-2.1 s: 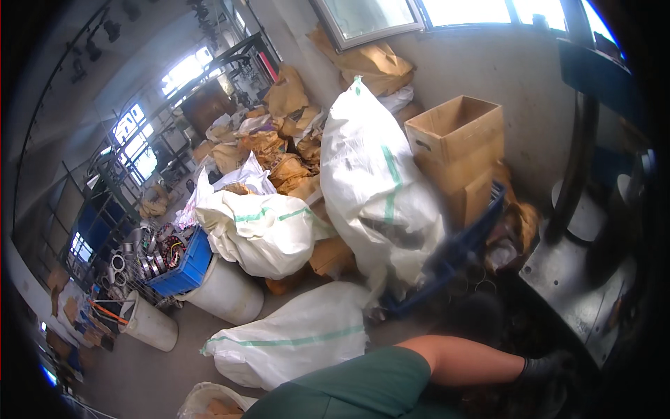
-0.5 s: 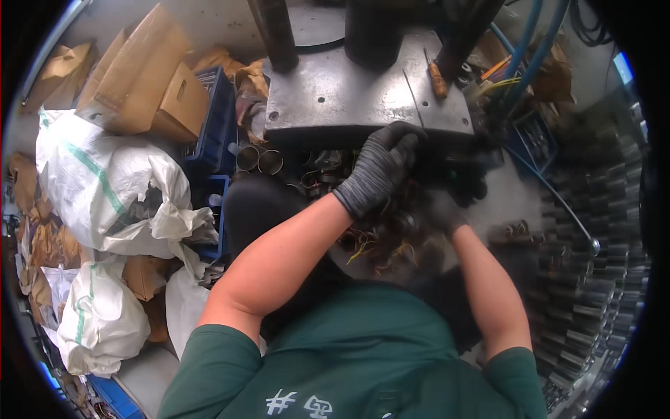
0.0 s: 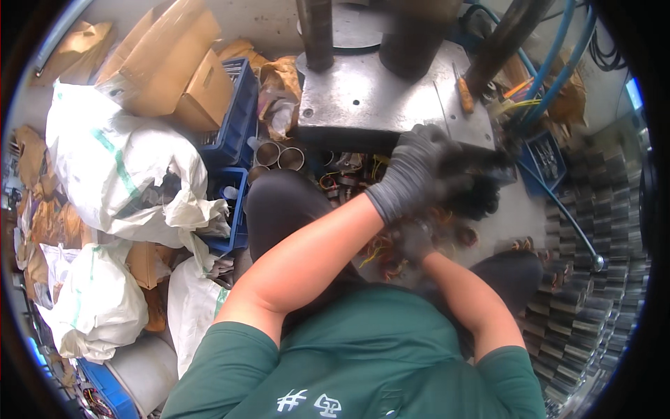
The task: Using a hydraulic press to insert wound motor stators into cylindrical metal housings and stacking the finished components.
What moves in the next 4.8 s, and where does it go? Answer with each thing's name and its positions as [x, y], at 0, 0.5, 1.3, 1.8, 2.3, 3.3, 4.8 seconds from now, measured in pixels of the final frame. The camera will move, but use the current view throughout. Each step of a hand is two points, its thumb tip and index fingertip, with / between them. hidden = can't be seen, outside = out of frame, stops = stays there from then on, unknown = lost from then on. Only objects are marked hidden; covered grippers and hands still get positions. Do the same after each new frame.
wound stator with colored wires: hidden [451, 191] [465, 178] [462, 184] [453, 171] [458, 164] outside
left hand: [462, 171]/[452, 153] [404, 133]/[410, 127] [459, 202]/[462, 145] [447, 213]/[465, 155] [450, 205]/[445, 138] [442, 189]/[450, 128] outside
right hand: [397, 239]/[397, 218] [471, 184]/[451, 166] [464, 195]/[475, 150] [455, 183]/[459, 161] [471, 188]/[472, 155] [458, 202]/[472, 150] [412, 233]/[399, 189]

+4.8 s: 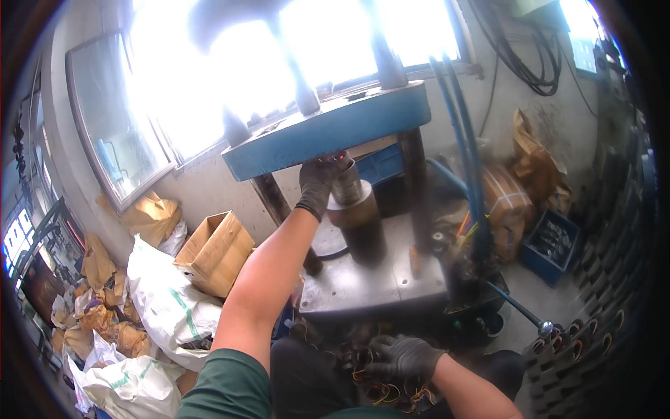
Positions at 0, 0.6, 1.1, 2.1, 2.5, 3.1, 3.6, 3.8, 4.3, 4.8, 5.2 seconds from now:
shiny cylindrical metal housing: hidden hidden hidden hidden hidden [297, 378] [247, 328] [262, 287] [351, 176] [316, 158] [309, 150]
left hand: [346, 156]/[334, 153] [353, 161]/[333, 153] [351, 164]/[330, 156] [292, 281]/[280, 266] [303, 387]/[292, 380] [306, 382]/[298, 379] [227, 334]/[242, 324] [251, 293]/[265, 280] [360, 190]/[331, 151] [342, 167]/[308, 148] [326, 149]/[301, 145]
right hand: [367, 369]/[368, 343] [372, 372]/[371, 360] [378, 372]/[378, 360] [425, 356]/[423, 345] unknown

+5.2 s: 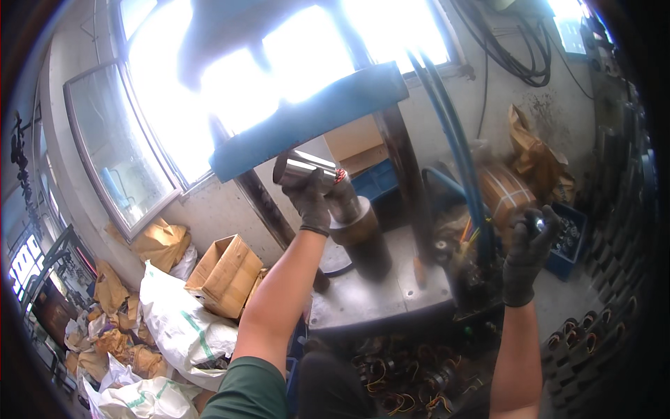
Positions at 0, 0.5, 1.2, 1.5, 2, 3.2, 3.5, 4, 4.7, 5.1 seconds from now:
wound stator with colored wires: [338, 183] [338, 183] [339, 192] [342, 192] [337, 193] [341, 198] [347, 194] [339, 200] hidden hidden
shiny cylindrical metal housing: [306, 172] [322, 157] [329, 159] [334, 156] [332, 156] [336, 157] [340, 154] [335, 164] [340, 173] [341, 179]
blue press lever with metal knob: hidden hidden [515, 286] [524, 311] [519, 318] stops
left hand: [322, 170]/[298, 167] [333, 160]/[312, 153] [353, 186]/[330, 180] [353, 184]/[332, 182] [357, 185]/[334, 180] [360, 189]/[329, 172] [366, 182]/[333, 169] [355, 184]/[340, 175] [352, 184]/[337, 180] [354, 187]/[340, 183]
right hand: [524, 225]/[541, 206] [542, 216]/[545, 198] [530, 270]/[527, 241] [530, 363]/[532, 354] [519, 371]/[524, 367] [524, 237]/[523, 210] [520, 381]/[520, 368] [522, 372]/[524, 370] stops

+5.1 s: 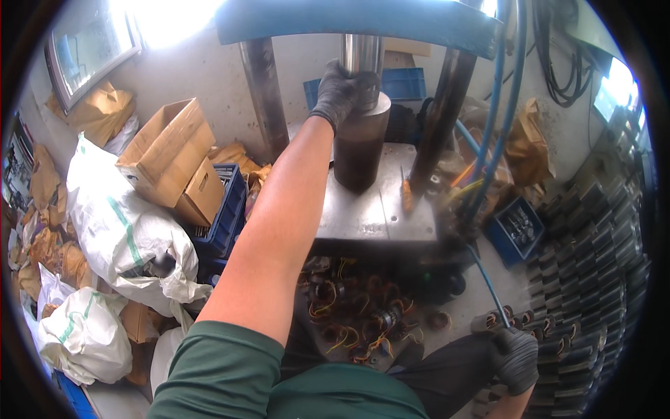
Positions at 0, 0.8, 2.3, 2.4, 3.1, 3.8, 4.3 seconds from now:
shiny cylindrical metal housing: [362, 63] [366, 68] [369, 75] [371, 75] [364, 78] [348, 190] [340, 195]
short steel spacer sleeve: [367, 102] hidden hidden hidden hidden hidden [364, 213]
blue press lever with metal knob: [491, 288] [494, 282] [497, 276] [499, 274] [517, 237] [506, 276] [506, 276]
left hand: [378, 77]/[356, 67] [380, 81]/[355, 71] [384, 82]/[356, 71] [385, 82]/[355, 69] [367, 82]/[360, 75] [357, 186]/[347, 191] [334, 175]/[310, 164]
right hand: [494, 344]/[498, 341] [500, 345]/[500, 334] [523, 316]/[519, 309] [527, 311]/[523, 303] [550, 190]/[571, 164] [361, 232]/[376, 195] [356, 227]/[363, 184]

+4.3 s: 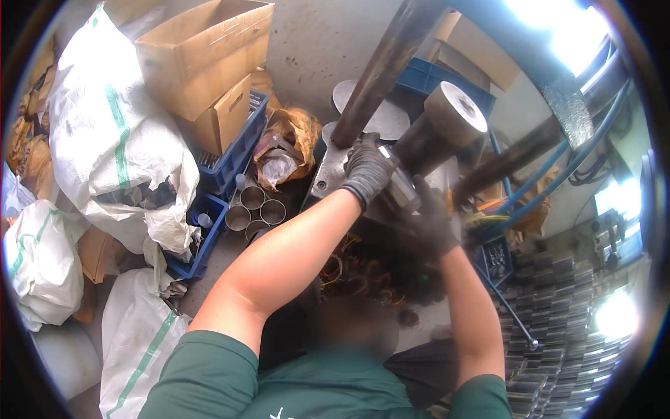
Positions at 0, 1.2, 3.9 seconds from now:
shiny cylindrical metal housing: [392, 178] [395, 195] hidden
short steel spacer sleeve: [411, 205] [480, 96] hidden
left hand: [395, 156]/[371, 133] [395, 149]/[388, 148] [347, 290]/[357, 276]
right hand: [398, 216]/[418, 177] [467, 135]/[486, 124] outside

